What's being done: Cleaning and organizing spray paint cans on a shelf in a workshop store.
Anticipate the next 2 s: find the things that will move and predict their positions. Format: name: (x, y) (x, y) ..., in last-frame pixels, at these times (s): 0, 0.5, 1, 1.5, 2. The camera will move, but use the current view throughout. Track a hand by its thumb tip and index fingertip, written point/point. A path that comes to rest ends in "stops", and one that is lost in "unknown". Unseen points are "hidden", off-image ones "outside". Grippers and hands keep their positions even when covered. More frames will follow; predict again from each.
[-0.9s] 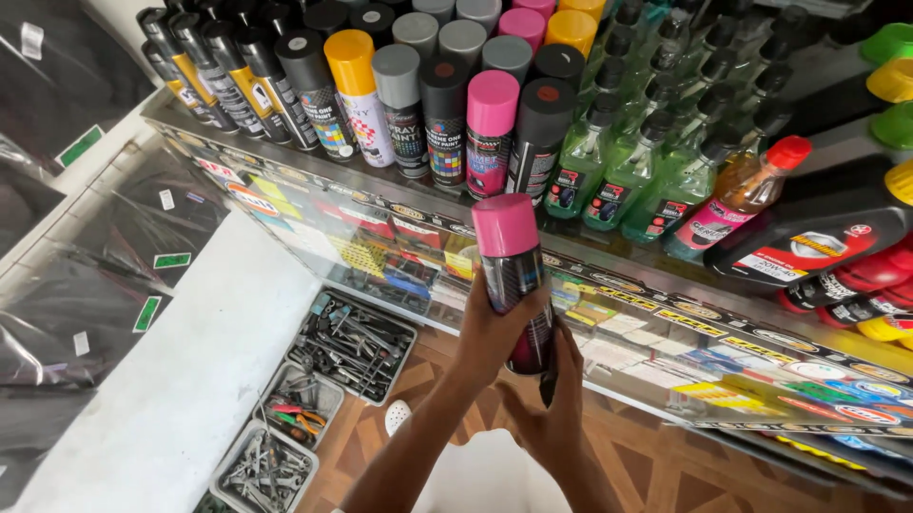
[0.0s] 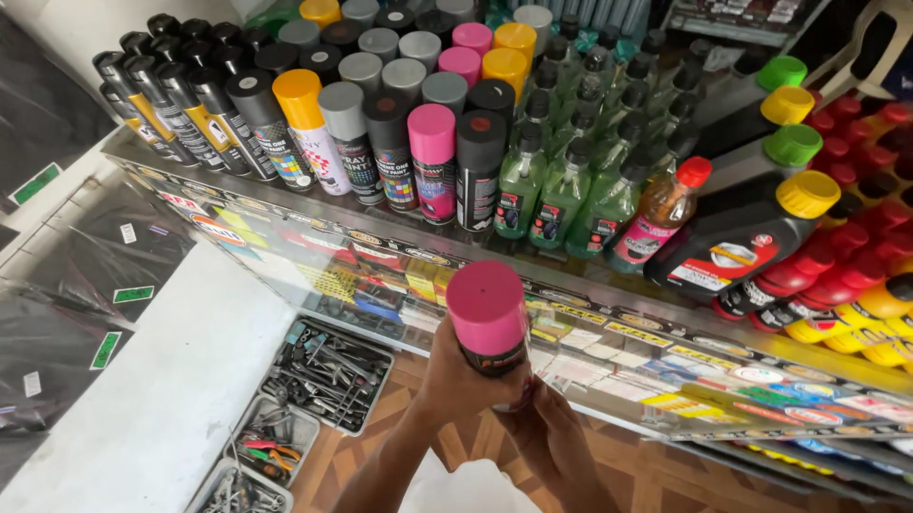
spray paint can with pink cap: (494, 339) (436, 313) outside outside outside
dark cleaning cloth: (522, 403) (558, 378) (711, 168) (631, 8) outside
left hand: (521, 368)/(506, 319) (459, 342)/(457, 288) (422, 85)/outside outside outside
right hand: (542, 387)/(518, 378) (589, 372)/(580, 355) (691, 137)/(678, 44) (661, 10)/(659, 15) outside

